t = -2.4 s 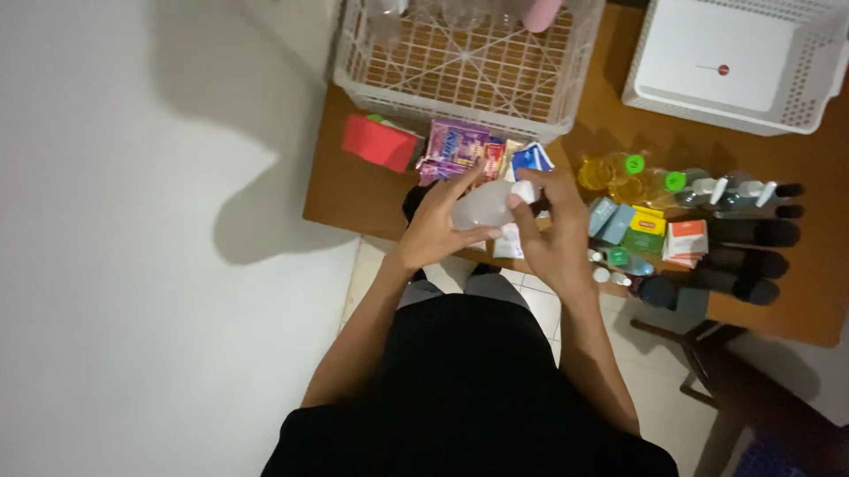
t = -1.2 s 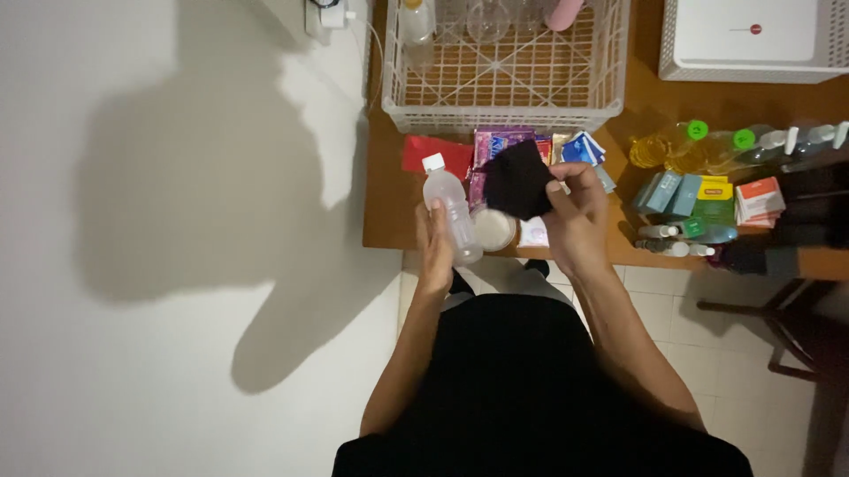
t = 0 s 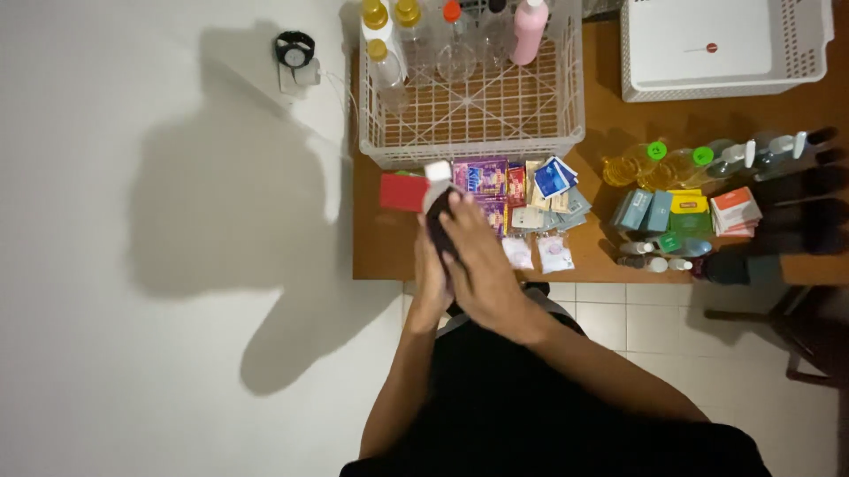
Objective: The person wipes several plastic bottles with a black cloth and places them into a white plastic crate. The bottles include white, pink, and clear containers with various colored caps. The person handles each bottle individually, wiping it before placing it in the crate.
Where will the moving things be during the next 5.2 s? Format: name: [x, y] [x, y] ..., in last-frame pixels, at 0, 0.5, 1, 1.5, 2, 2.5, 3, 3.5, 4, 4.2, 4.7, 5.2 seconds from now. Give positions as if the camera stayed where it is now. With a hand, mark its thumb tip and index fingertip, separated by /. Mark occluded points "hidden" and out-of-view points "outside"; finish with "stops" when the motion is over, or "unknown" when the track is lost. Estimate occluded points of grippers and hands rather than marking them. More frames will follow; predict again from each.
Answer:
frosted bottle with white cap: [439, 212] [424, 193] [406, 205] [480, 239] [475, 247] [468, 241] [468, 248] [463, 247] [434, 200] [457, 234] [385, 220] [449, 265]
black cloth: [443, 225] [432, 216] [485, 228] [483, 176] [479, 208] [482, 173] [470, 174] [462, 192] [450, 215] [458, 178] [448, 258] [455, 194]
left hand: [421, 220]/[447, 198] [418, 194]/[442, 173] [431, 219]/[376, 200] [446, 212]/[495, 242] [472, 227]/[475, 210] [441, 212]/[470, 215] [441, 224]/[487, 240] [465, 227]/[452, 197] [424, 211]/[426, 191] [459, 220]/[428, 202] [400, 229]/[350, 214] [420, 241]/[462, 243]
right hand: [455, 249]/[455, 213] [451, 224]/[438, 190] [479, 230]/[473, 226] [472, 167]/[474, 149] [477, 197]/[479, 173] [477, 165]/[476, 151] [476, 151]/[467, 155] [467, 192]/[457, 157] [457, 215]/[465, 171] [466, 185]/[459, 162] [458, 252]/[447, 251] [460, 185]/[454, 175]

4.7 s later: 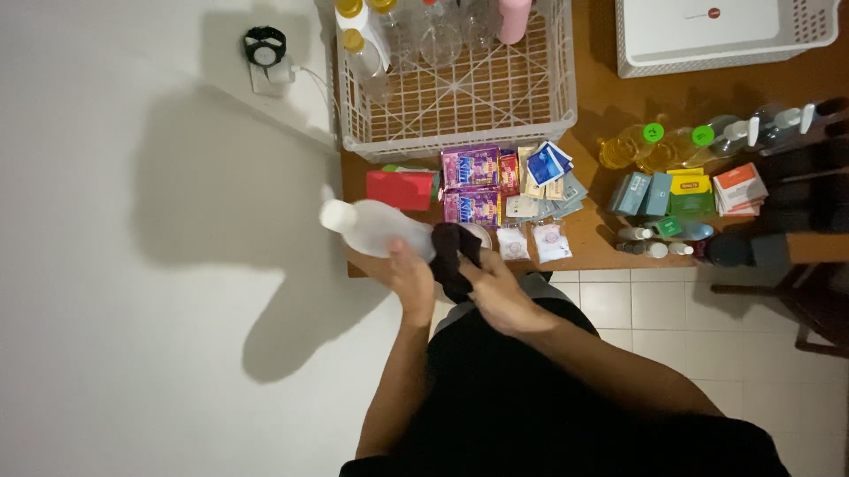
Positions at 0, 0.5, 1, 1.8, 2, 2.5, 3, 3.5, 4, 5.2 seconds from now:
frosted bottle with white cap: [385, 232] [455, 270] [379, 223] [409, 191] [435, 142] [425, 76] [415, 69] [421, 55] stops
black cloth: [454, 257] [458, 192] [430, 263] [482, 226] [491, 219] stops
yellow oil bottle with green cap: [627, 147] [627, 147] [627, 147] [627, 147] [627, 147] [627, 147] [627, 147] [627, 147] [627, 147] [592, 165]
left hand: [401, 240]/[350, 225] [422, 247]/[466, 247] [356, 230]/[384, 205] [420, 203]/[382, 171] [451, 154]/[413, 122] [428, 74]/[428, 76] [409, 67]/[400, 73] [413, 89]/[394, 96] [539, 163]/[540, 142] [638, 191]/[596, 115]
right hand: [462, 256]/[451, 255] [461, 189]/[455, 178] [436, 279]/[406, 238] [460, 219]/[468, 187] [438, 169]/[444, 111] [423, 89]/[436, 60] [409, 76]/[418, 47] [412, 75]/[427, 43] [578, 139]/[586, 127] [643, 148]/[655, 119]

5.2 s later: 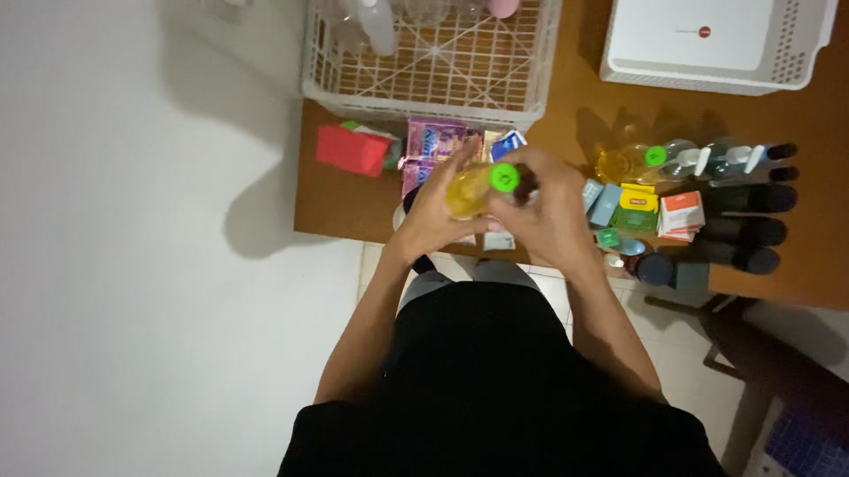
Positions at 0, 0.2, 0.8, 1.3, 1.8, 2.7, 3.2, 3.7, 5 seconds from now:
black cloth: [411, 201] [407, 200] [395, 195] [296, 227] [357, 252] [307, 190] [344, 182] [320, 191] [318, 229]
yellow oil bottle with green cap: [478, 188] [400, 197] [330, 237] [325, 205] [314, 209] [358, 253] [357, 249] [350, 251] [337, 195]
left hand: [496, 224]/[469, 144] [427, 222]/[400, 182] [296, 226]/[303, 210] [275, 214]/[330, 201] [259, 224]/[270, 189] [313, 218]/[356, 197] [347, 239]/[362, 199] [297, 196]/[350, 175] [291, 196]/[345, 182]
right hand: [490, 188]/[505, 163] [413, 190]/[428, 163] [395, 210]/[389, 197] [312, 258]/[295, 239] [366, 244]/[359, 231] [324, 217]/[302, 196] [342, 175]/[336, 166] [328, 219]/[308, 183] [323, 258]/[311, 212]

